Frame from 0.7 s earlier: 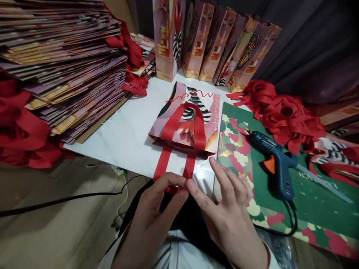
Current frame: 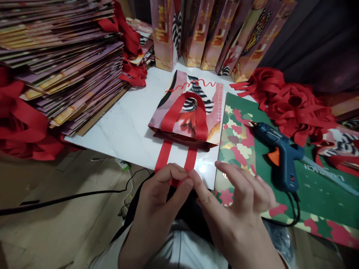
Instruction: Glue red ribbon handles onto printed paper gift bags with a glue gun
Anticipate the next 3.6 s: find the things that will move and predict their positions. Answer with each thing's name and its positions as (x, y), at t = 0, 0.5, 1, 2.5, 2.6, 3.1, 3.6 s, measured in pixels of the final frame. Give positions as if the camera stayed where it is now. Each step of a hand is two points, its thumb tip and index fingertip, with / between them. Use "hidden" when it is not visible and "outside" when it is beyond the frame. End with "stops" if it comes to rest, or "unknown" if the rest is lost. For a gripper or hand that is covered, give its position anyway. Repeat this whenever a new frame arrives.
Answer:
left hand: (190, 179)/(190, 185) (194, 178)/(194, 185) (182, 154)/(189, 146) (174, 158)/(186, 148) (174, 158)/(186, 148) (175, 158)/(187, 149) (175, 159)/(189, 150)
right hand: (201, 196)/(191, 174) (205, 196)/(194, 175) (214, 165)/(200, 147) (211, 166)/(192, 151) (212, 165)/(193, 150) (213, 167)/(200, 155) (207, 164)/(194, 150)

